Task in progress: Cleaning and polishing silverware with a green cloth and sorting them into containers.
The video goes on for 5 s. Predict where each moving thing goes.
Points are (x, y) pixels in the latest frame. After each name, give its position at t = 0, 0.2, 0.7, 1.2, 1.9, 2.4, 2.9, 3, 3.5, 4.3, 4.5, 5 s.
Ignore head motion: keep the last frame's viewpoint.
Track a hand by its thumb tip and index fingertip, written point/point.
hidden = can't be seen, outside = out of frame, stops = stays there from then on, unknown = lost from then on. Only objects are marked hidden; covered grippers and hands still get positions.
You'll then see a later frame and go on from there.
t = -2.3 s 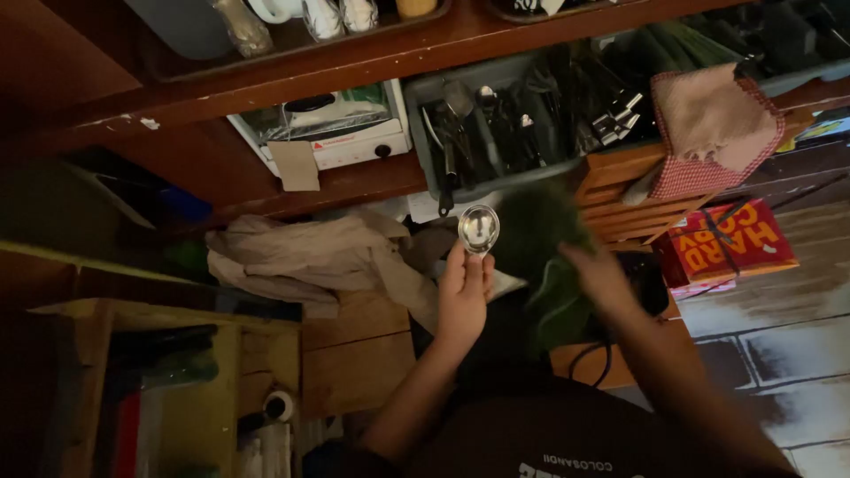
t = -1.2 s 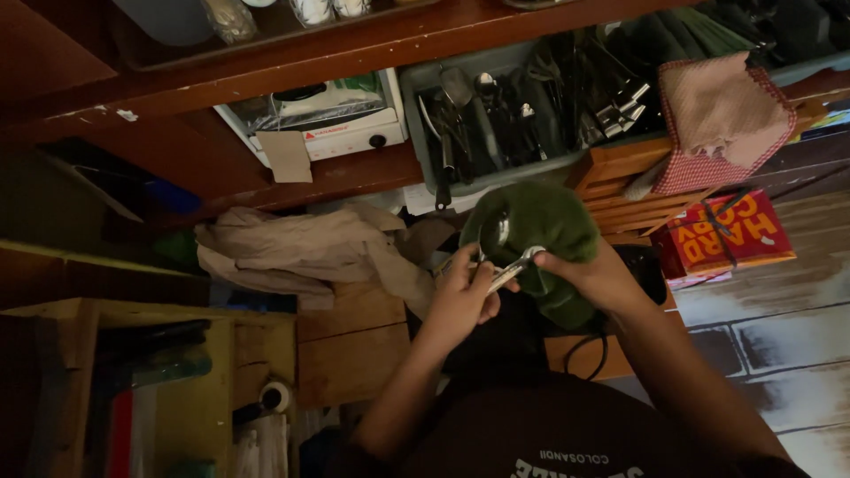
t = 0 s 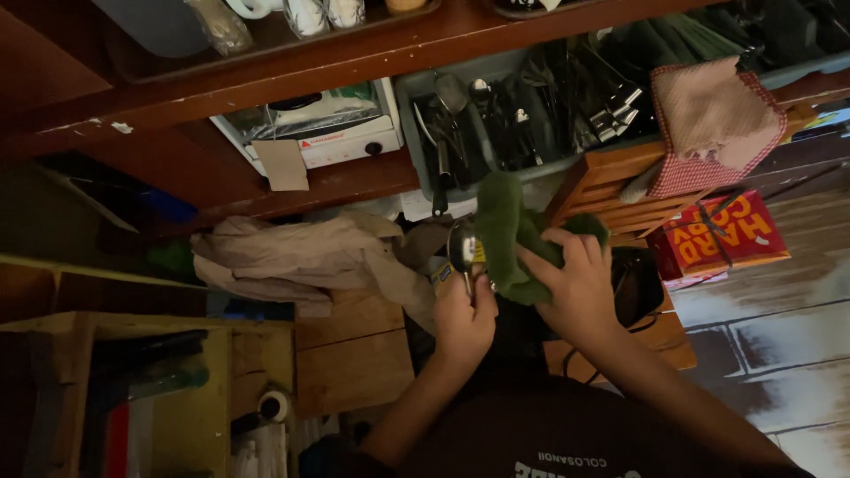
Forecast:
green cloth: (521, 239) (526, 251) (533, 264) (511, 264) (629, 276) (705, 279) (692, 281) (687, 280) (646, 277) (655, 278) (658, 280) (666, 282)
bunch of round soup spoons: (467, 263) (457, 261) (460, 261) (498, 261) (481, 201) (494, 147) (477, 173) (477, 172) (483, 170) (492, 166) (494, 165) (677, 80)
left hand: (485, 278)/(481, 277) (475, 275)/(478, 287) (460, 274)/(466, 270) (503, 282)/(510, 264) (475, 216)/(479, 218) (473, 160)/(472, 153) (460, 176)/(459, 178) (457, 177)/(455, 178) (493, 156)/(491, 157) (485, 173)/(480, 170) (481, 168)/(478, 167) (667, 99)/(655, 82)
right hand: (533, 285)/(523, 248) (534, 288)/(526, 252) (552, 252)/(551, 241) (509, 293)/(501, 278) (650, 263)/(646, 258) (728, 265)/(716, 267) (710, 269)/(698, 272) (705, 267)/(693, 269) (662, 269)/(656, 271) (677, 269)/(668, 279) (678, 273)/(672, 282) (684, 275)/(678, 285)

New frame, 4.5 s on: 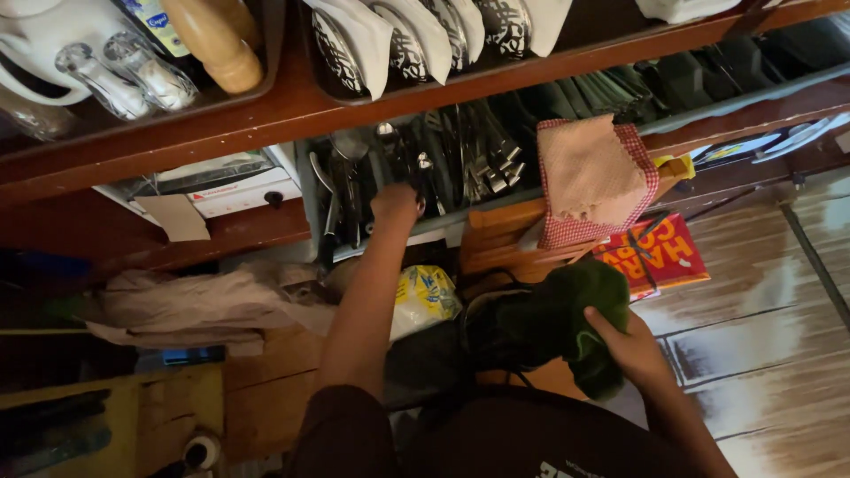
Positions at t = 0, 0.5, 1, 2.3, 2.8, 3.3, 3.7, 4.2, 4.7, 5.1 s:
green cloth: (574, 319) (581, 320) (578, 329) (567, 320) (568, 319) (566, 323) (557, 286) (500, 272) (462, 286) (433, 317)
bunch of round soup spoons: (416, 203) (561, 132) (578, 153) (568, 159) stops
bunch of small silver spoons: hidden hidden hidden (411, 162) (414, 166) (405, 155) (467, 216) (482, 287) (462, 311) (446, 329)
left hand: (408, 202)/(406, 201) (564, 143)/(553, 125) (579, 168)/(570, 143) (416, 178)/(414, 178) (431, 185)/(415, 181) (409, 154)/(416, 154) (464, 230)/(469, 235) (491, 301)/(484, 302) (471, 334)/(466, 342) (445, 340)/(437, 354)
right hand: (591, 312)/(587, 319) (596, 314)/(594, 322) (600, 322)/(596, 327) (593, 310)/(584, 312) (589, 312)/(582, 311) (587, 311)/(580, 313) (577, 277)/(572, 260) (505, 263)/(507, 253) (487, 323)/(468, 299) (460, 344)/(451, 300)

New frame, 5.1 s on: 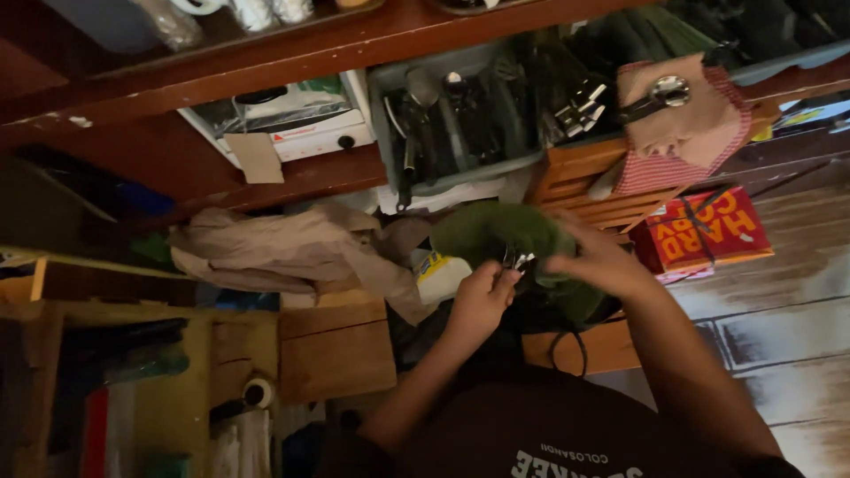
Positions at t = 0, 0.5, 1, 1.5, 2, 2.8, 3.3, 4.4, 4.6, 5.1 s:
green cloth: (511, 246) (500, 259) (545, 259) (540, 298) (554, 247) (547, 292) (580, 303) (675, 286) stops
bunch of small silver spoons: (517, 264) (517, 269) (518, 275) (531, 342) (529, 287) (509, 224) (613, 122) (691, 116) (688, 117) (664, 125)
left hand: (516, 274)/(505, 289) (498, 284)/(490, 286) (499, 275)/(506, 290) (522, 322)/(511, 348) (523, 300)/(524, 320) (531, 231)/(553, 234) (639, 121)/(628, 121) (680, 127)/(677, 123) (678, 125)/(673, 123) (621, 90)/(612, 85)
right hand: (538, 271)/(530, 230) (522, 266)/(518, 251) (555, 218)/(530, 204) (542, 311)/(522, 282) (552, 283)/(548, 238) (534, 284)/(530, 270) (607, 297)/(602, 268) (709, 274)/(703, 255) (705, 276)/(696, 264) (698, 264)/(686, 250)

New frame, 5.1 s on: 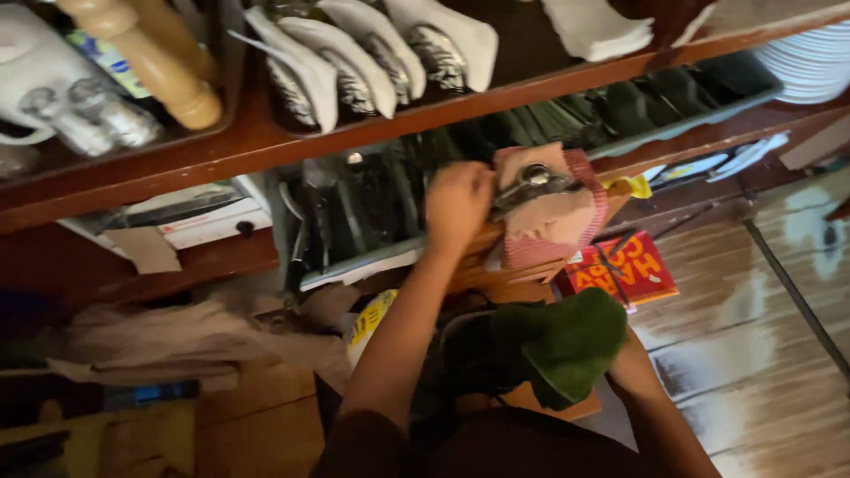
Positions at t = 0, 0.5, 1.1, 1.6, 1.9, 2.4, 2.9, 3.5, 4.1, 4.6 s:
green cloth: (564, 345) (557, 356) (556, 347) (556, 350) (554, 348) (554, 352) stops
left hand: (487, 176)/(481, 171) (387, 200)/(381, 199) (381, 203)/(379, 204) (376, 194)/(374, 195) (380, 190)/(371, 188) (378, 192)/(375, 193) (375, 193)/(373, 190) (374, 196)/(372, 194) (375, 198)/(373, 192) (384, 199)/(374, 193)
right hand: (584, 325)/(576, 309) (581, 342)/(576, 330) (578, 332)/(575, 320) (578, 337)/(575, 321) (579, 332)/(573, 319) (580, 336)/(575, 326) (580, 340)/(576, 331) (581, 340)/(575, 333) (576, 343)/(569, 334) (576, 346)/(569, 334)

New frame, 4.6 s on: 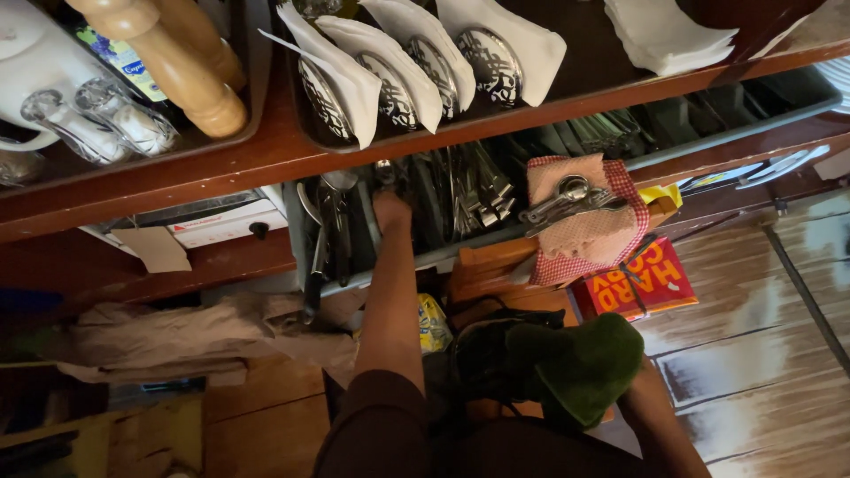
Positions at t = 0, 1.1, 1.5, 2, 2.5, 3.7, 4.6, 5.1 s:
green cloth: (579, 366) (589, 371) (587, 366) (577, 359) (581, 361) (544, 310) (473, 333) (407, 381)
bunch of silver teaspoons: (388, 179) (392, 175) (387, 171) (381, 168) (384, 172) (437, 249) (428, 349) (405, 363)
left hand: (405, 195)/(394, 188) (399, 178)/(394, 185) (394, 167)/(386, 173) (372, 157)/(368, 153) (387, 182)/(382, 185) (451, 253)/(455, 265) (440, 353)/(443, 341) (388, 388)/(387, 353)
right hand: (608, 358)/(600, 345) (617, 359)/(607, 354) (613, 357)/(605, 345) (603, 349)/(595, 336) (613, 350)/(605, 342) (571, 296)/(564, 277) (466, 328)/(465, 308) (412, 370)/(404, 334)

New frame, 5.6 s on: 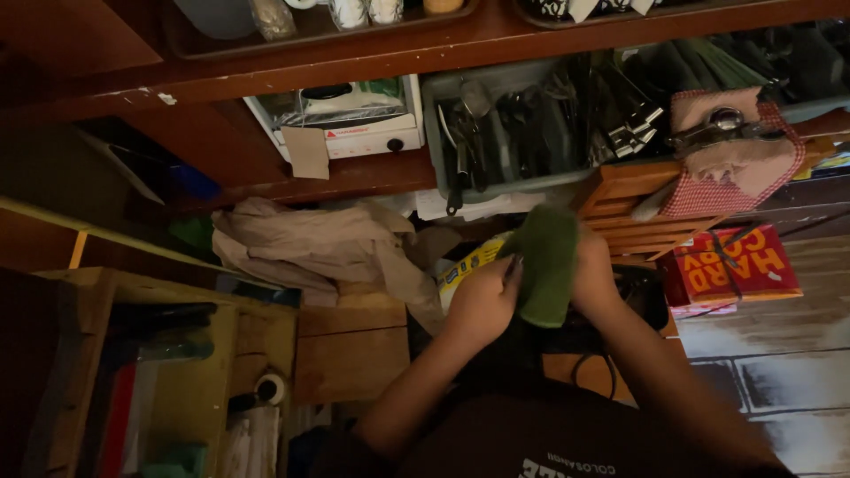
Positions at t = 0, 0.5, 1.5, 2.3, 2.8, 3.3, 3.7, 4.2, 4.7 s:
green cloth: (545, 263) (544, 281) (558, 280) (544, 296) (564, 304) (573, 280) (623, 323) (703, 335) (699, 330)
bunch of silver teaspoons: (511, 270) (529, 226) (535, 240) (539, 252) (560, 246) (551, 240) (597, 149) (719, 138) (734, 130)
left hand: (520, 269)/(518, 265) (504, 271)/(507, 225) (533, 267)/(538, 267) (533, 264)/(518, 226) (571, 255)/(606, 250) (568, 232)/(589, 243) (604, 150)/(614, 179) (721, 145)/(705, 135) (714, 150)/(713, 128)
right hand: (547, 252)/(546, 236) (542, 277)/(542, 253) (583, 264)/(569, 251) (537, 306)/(540, 284) (574, 301)/(575, 300) (580, 292)/(576, 285) (627, 314)/(618, 303) (726, 325)/(708, 312) (722, 322)/(704, 310)

